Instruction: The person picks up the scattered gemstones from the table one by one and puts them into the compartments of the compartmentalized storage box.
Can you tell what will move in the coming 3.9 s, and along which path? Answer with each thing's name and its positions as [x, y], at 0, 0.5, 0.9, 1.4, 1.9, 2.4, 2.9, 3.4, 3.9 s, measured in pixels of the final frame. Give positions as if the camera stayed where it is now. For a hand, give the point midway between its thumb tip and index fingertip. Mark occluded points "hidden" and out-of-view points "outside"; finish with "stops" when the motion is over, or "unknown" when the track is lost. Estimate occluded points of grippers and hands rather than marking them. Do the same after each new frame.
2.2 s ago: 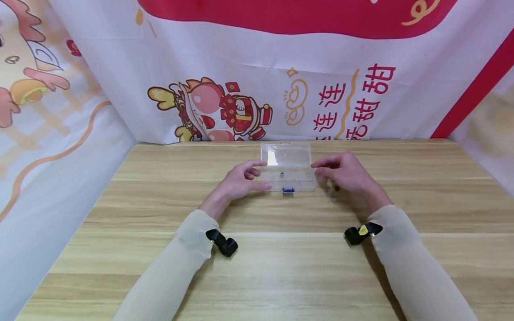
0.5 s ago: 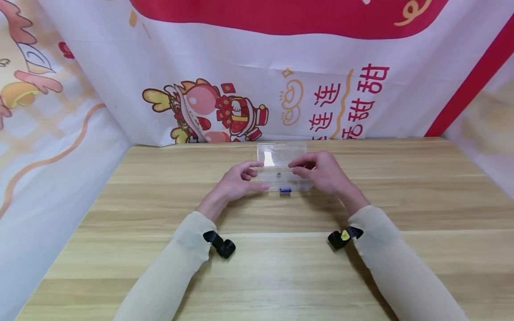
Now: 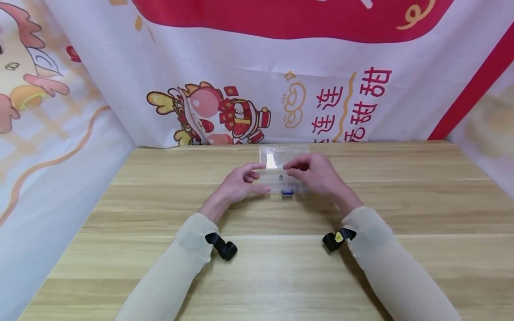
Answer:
small pale gemstone: [284, 169] [275, 173] [274, 173] hidden hidden hidden hidden hidden hidden
right hand: [281, 170] [273, 174] [272, 173] [274, 172] [308, 166] [326, 183] [328, 190] stops

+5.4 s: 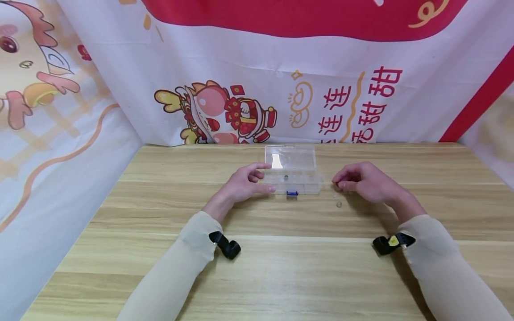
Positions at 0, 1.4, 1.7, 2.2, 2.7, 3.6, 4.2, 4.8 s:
dark red gemstone: [336, 185] [332, 182] [331, 181] [331, 181] [329, 181] [324, 182] stops
right hand: [332, 183] [327, 180] [327, 180] [326, 180] [324, 180] [320, 181] stops

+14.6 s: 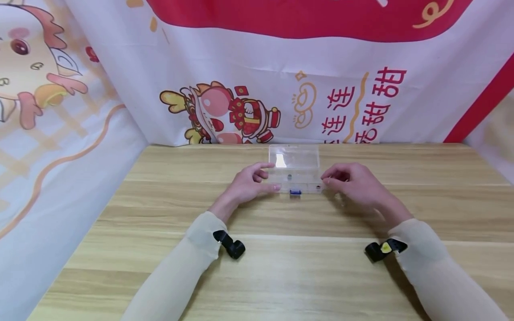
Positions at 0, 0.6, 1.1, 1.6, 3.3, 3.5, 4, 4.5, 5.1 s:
small yellowish gemstone: hidden hidden [336, 197] [334, 196] [308, 181] [306, 182] hidden hidden hidden
right hand: [319, 180] [331, 191] [331, 196] [331, 195] [305, 182] [303, 182] [314, 182] [335, 201] [335, 203]

